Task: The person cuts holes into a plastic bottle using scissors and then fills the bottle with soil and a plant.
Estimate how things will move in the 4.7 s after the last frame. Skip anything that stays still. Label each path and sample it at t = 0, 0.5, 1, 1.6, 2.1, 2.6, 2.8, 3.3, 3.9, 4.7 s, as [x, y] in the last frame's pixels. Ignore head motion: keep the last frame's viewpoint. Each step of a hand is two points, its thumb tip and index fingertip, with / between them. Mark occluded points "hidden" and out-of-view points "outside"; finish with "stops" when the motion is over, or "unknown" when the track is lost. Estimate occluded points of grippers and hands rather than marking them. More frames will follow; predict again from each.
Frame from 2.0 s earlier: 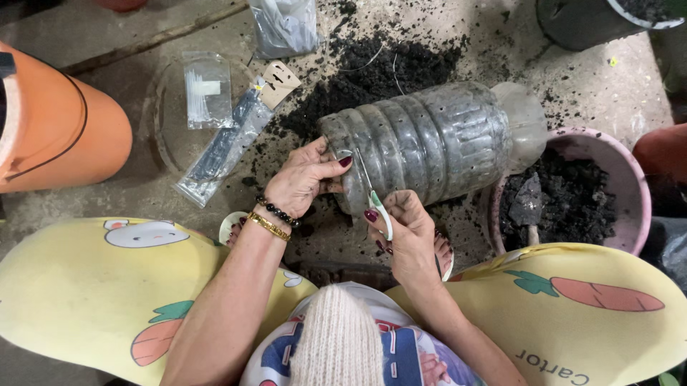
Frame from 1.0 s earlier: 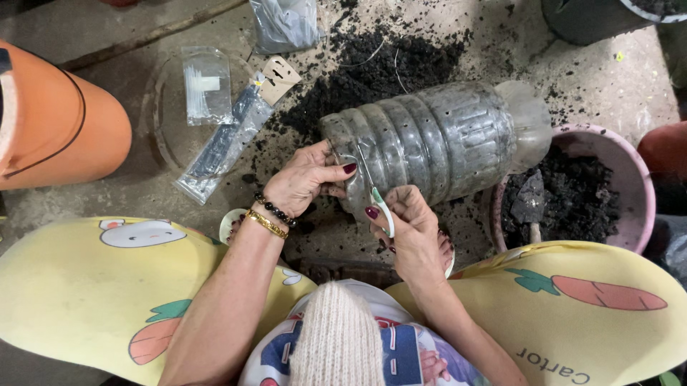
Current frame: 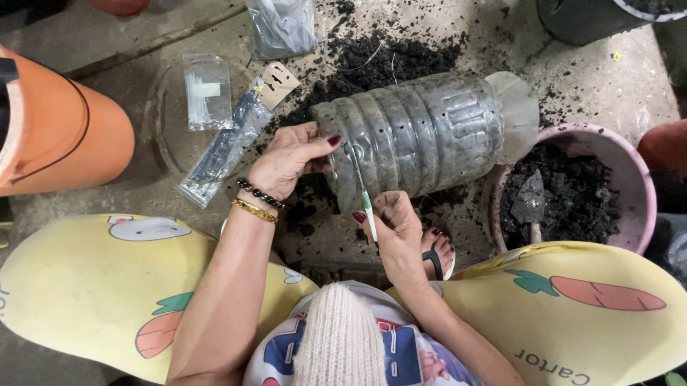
left hand: [335, 141]/[339, 135] [336, 153]/[341, 137] [335, 154]/[338, 133] [341, 165]/[346, 136] [341, 164]/[346, 136] [327, 144]/[325, 136] [330, 147]/[326, 136] [328, 150]/[327, 136] [327, 150]/[326, 136] [333, 154]/[334, 138]

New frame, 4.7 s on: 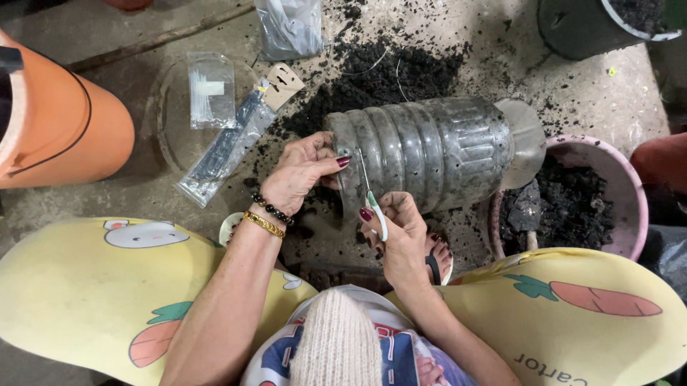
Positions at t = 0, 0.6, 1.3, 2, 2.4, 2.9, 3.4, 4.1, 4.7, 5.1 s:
large clear ribbed plastic bottle: [433, 158] [434, 160] [418, 148] [418, 147] [422, 150] [425, 151] stops
left hand: [343, 161]/[344, 144] [340, 157]/[342, 155] [334, 137]/[336, 136] [332, 158]/[333, 149] [337, 163]/[337, 149] [338, 162]/[340, 150] [341, 167]/[343, 152] [338, 169]/[338, 148] [346, 175]/[346, 153] [344, 174]/[345, 149]
right hand: [369, 214]/[382, 206] [370, 223]/[383, 215] [359, 221]/[370, 210] [357, 214]/[359, 203] [357, 220]/[361, 206] [361, 220]/[363, 208] [364, 214]/[374, 202] stops

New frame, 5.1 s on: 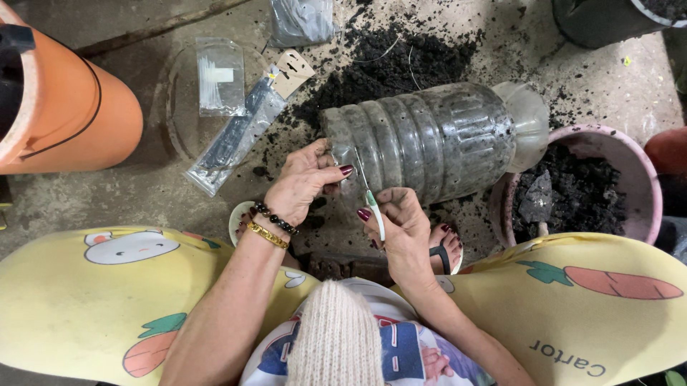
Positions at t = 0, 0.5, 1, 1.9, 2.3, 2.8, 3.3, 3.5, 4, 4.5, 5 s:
large clear ribbed plastic bottle: [433, 145] [426, 145] [429, 147] [431, 151] [432, 154] [422, 142] [420, 133] [419, 132] [421, 132] [424, 133] [424, 136]
white and green handled scissors: [369, 196] [371, 201] [370, 199] [369, 193] [371, 199] [376, 204] [353, 198] [356, 196] [361, 192] [362, 196] [367, 194]
left hand: [346, 171]/[346, 145] [341, 151]/[339, 144] [341, 155]/[337, 146] [345, 161]/[340, 151] [340, 152]/[339, 150] [362, 140]/[365, 127] [332, 147]/[331, 141] [325, 152]/[323, 138] [334, 157]/[327, 130] [335, 162]/[334, 142] [342, 165]/[341, 146]
right hand: [366, 210]/[380, 200] [368, 217]/[380, 203] [367, 216]/[379, 206] [367, 208]/[385, 200] [369, 214]/[381, 207] [375, 222]/[389, 211] [354, 214]/[367, 204] [353, 211]/[368, 199] [359, 207]/[372, 197] [362, 212]/[375, 202] [365, 208]/[380, 198]

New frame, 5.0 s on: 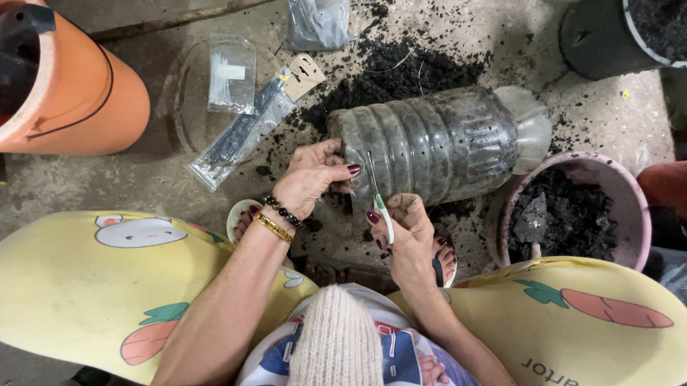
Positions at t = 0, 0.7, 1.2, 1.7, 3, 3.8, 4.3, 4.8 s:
large clear ribbed plastic bottle: [438, 147] [446, 152] [444, 153] [443, 159] stops
left hand: [354, 169]/[354, 150] [357, 177]/[364, 159] [355, 174]/[362, 156] [351, 160]/[350, 152] [358, 173]/[362, 160] [356, 158]/[356, 156] [360, 155]/[359, 139] [355, 167]/[354, 152]

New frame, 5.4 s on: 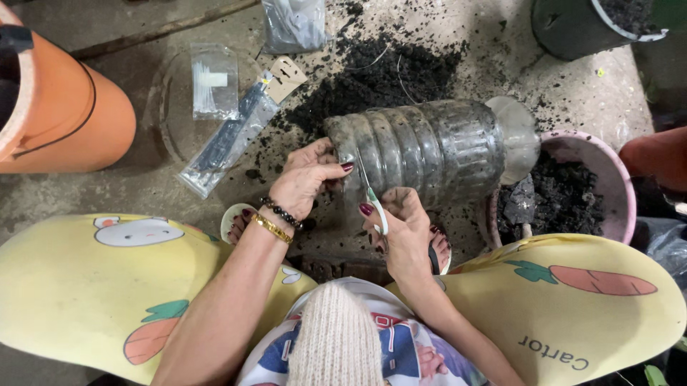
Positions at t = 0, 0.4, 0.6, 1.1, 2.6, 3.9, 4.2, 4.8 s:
left hand: [346, 168]/[346, 147] [346, 166]/[346, 145] [347, 170]/[346, 151] [351, 131]/[353, 123] [343, 153]/[345, 147] [350, 162]/[351, 152] stops

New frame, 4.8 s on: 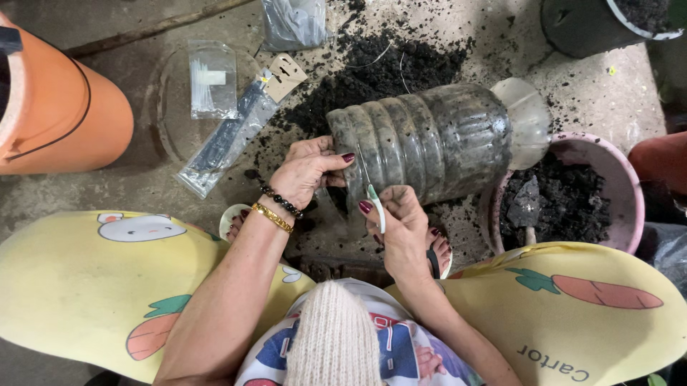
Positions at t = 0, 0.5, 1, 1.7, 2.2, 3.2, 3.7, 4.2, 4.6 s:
right hand: [368, 205]/[384, 199] [365, 219]/[380, 210] [365, 208]/[380, 200] [367, 208]/[387, 200] [363, 198]/[384, 193] [365, 221]/[380, 211] [365, 204]/[383, 197] [362, 205]/[380, 204] [365, 199]/[386, 195]

